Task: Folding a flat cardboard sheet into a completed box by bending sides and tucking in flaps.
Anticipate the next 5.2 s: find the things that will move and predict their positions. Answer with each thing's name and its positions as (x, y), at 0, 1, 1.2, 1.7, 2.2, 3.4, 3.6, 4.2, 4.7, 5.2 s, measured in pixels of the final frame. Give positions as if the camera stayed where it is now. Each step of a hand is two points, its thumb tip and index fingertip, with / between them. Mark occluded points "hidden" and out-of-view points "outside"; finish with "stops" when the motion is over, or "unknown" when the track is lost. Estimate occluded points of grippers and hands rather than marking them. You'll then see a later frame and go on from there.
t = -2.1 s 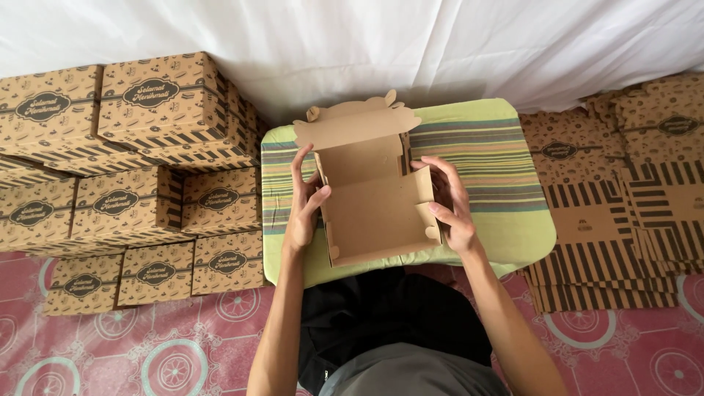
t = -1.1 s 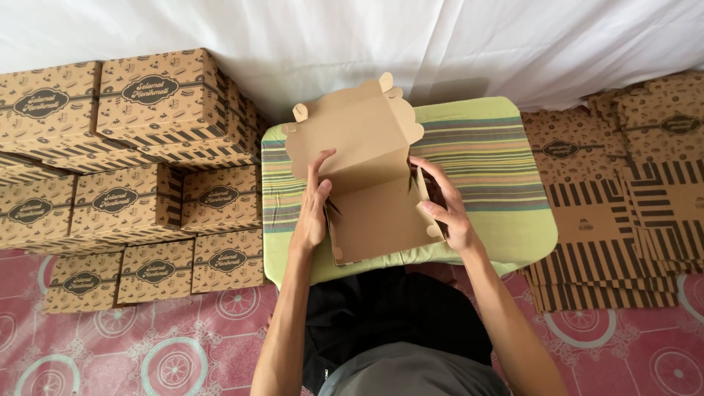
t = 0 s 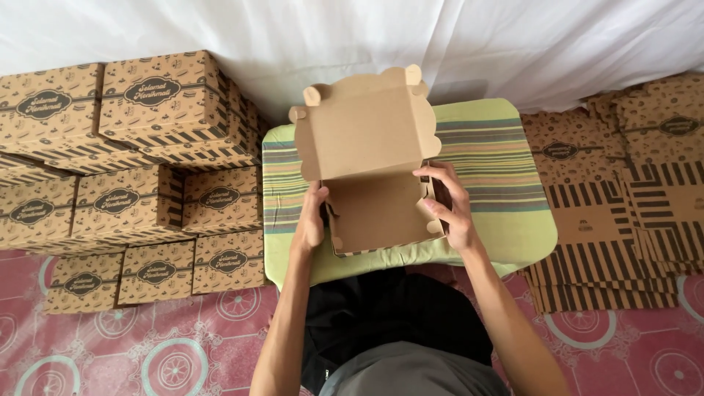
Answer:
left hand: (329, 180)/(320, 164) (332, 179)/(323, 171) (332, 177)/(324, 173) (331, 180)/(325, 174) (334, 175)/(326, 167) (336, 187)/(331, 178) (335, 186)/(332, 178) (304, 172)/(305, 153) (426, 207)/(415, 173) (424, 205)/(422, 166)
right hand: (423, 203)/(414, 175) (423, 196)/(414, 173) (423, 196)/(413, 173) (422, 196)/(412, 173) (429, 187)/(424, 162) (435, 184)/(426, 172) (435, 183)/(419, 169) (431, 184)/(420, 170) (433, 183)/(421, 168) (434, 188)/(430, 161)

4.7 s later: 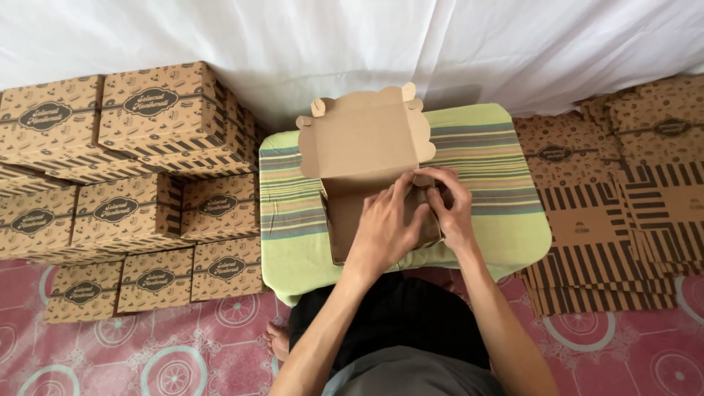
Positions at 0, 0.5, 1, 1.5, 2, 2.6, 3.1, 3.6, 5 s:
left hand: (423, 209)/(412, 176) (422, 208)/(419, 169) (426, 209)/(426, 179) (427, 212)/(427, 185) (430, 209)/(432, 189) (420, 189)/(419, 182) (418, 185)/(416, 178) (418, 184)/(419, 181) (413, 186)/(415, 185)
right hand: (431, 185)/(418, 171) (431, 191)/(427, 164) (435, 183)/(432, 170) (431, 179)/(430, 169) (435, 181)/(430, 176) (436, 182)/(427, 178) (437, 180)/(427, 173) (438, 182)/(428, 176) (432, 188)/(428, 184)

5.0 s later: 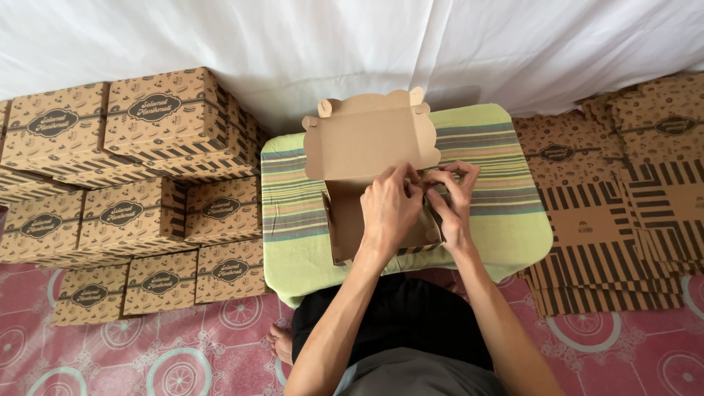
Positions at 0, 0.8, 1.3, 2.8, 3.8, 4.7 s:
brown cardboard box with scalloped lid: (373, 178) (376, 178) (374, 178) (382, 170) (380, 164) (379, 160)
left hand: (410, 188)/(412, 187) (358, 175)/(359, 161) (338, 191)/(331, 184) (336, 180)/(341, 172) (333, 180)/(335, 165) (320, 183)/(323, 170)
right hand: (428, 189)/(425, 185) (422, 189)/(420, 184) (423, 201)/(421, 185) (434, 205)/(430, 207) (429, 193)/(412, 179) (350, 207)/(334, 173)

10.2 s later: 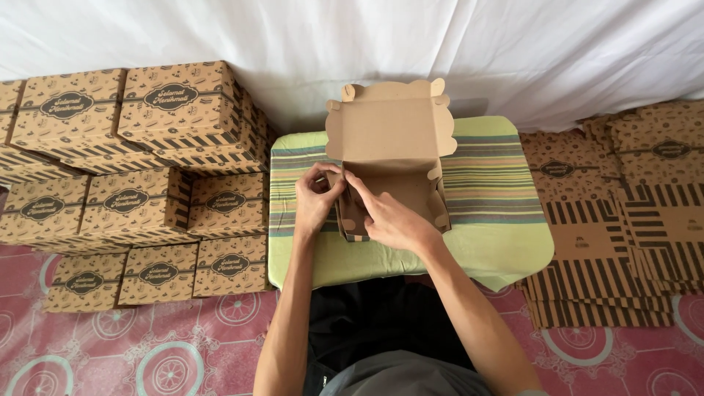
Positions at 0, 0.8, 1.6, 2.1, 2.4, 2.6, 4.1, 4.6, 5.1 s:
brown cardboard box with scalloped lid: (391, 163) (389, 163) (386, 162) (385, 161) (386, 160) (384, 161) (378, 163) (377, 142) (387, 144)
left hand: (344, 182)/(340, 172) (350, 181)/(343, 167) (345, 189)/(341, 172) (345, 187)/(340, 172) (343, 184)/(340, 169) (346, 181)/(341, 169) (312, 168)/(330, 164) (278, 166)/(308, 143) (328, 169)/(331, 160)
right hand: (374, 218)/(351, 173) (372, 220)/(351, 175) (349, 177)/(345, 179) (350, 171)/(351, 178) (351, 175)/(352, 182) (350, 177)/(353, 185) (406, 220)/(383, 210) (437, 155)/(429, 159) (454, 147)/(434, 135)

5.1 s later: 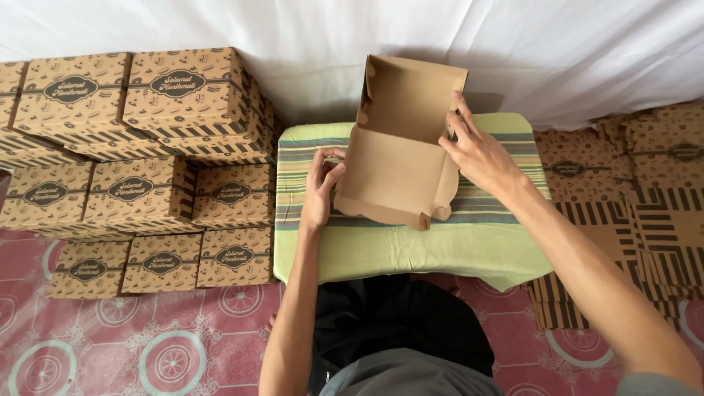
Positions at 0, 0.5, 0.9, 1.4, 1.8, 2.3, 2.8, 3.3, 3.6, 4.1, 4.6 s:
brown cardboard box with scalloped lid: (403, 141) (406, 156) (408, 169) (410, 170) (397, 166) stops
left hand: (342, 164)/(345, 156) (352, 167)/(348, 153) (364, 180)/(361, 165) (369, 186)/(366, 166) (364, 185)/(359, 163) (404, 209)/(395, 185) (433, 236)/(429, 196) (427, 234)/(426, 193) (424, 234)/(425, 192) (430, 229)/(423, 190) (418, 234)/(419, 189)
right hand: (471, 147)/(450, 134) (469, 180)/(437, 150) (463, 219)/(470, 188) (431, 218)/(435, 191) (423, 211)/(423, 179) (432, 211)/(422, 182) (433, 238)/(430, 206) (430, 221)/(429, 191) (431, 207)/(426, 177) (432, 271)/(432, 229) (427, 212)/(423, 180)

